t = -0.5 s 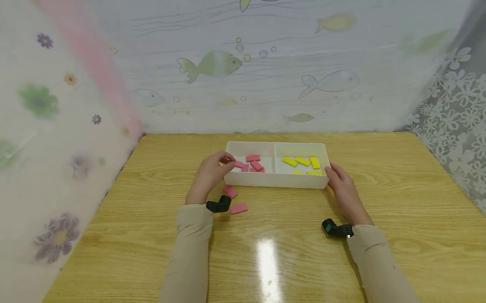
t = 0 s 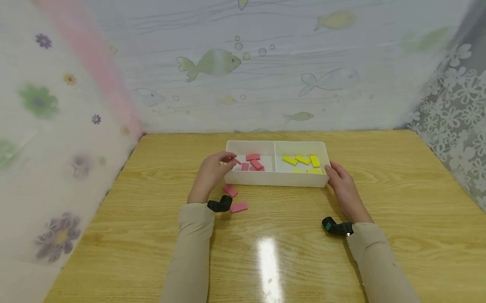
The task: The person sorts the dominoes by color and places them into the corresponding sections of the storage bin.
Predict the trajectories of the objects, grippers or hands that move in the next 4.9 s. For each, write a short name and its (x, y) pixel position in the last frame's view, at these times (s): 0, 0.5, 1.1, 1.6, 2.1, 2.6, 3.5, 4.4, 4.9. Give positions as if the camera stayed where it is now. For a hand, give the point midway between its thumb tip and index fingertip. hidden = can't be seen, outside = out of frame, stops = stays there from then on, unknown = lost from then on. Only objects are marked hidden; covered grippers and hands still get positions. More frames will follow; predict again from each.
pink domino: (236, 161) (235, 159) (233, 138) stops
pink domino: (230, 190) (230, 190) (230, 190) (230, 190) (230, 190) (230, 190) (215, 153) (226, 158) (229, 157)
left hand: (234, 160) (235, 158) (231, 151) (227, 128) (225, 118) (220, 141) (218, 156) (228, 163) (231, 162)

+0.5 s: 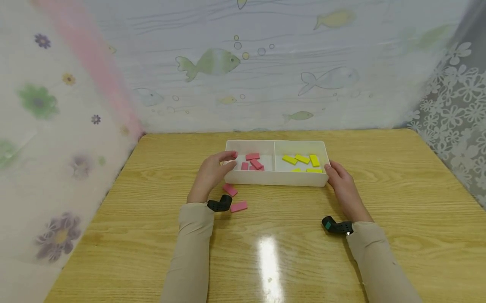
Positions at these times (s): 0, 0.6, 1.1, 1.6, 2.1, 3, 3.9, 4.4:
pink domino: (235, 158) (233, 138) stops
pink domino: (230, 190) (230, 190) (230, 190) (230, 190) (230, 190) (215, 153) (227, 158) (229, 157)
left hand: (235, 157) (231, 150) (226, 128) (224, 117) (220, 141) (218, 156) (228, 162) (231, 162)

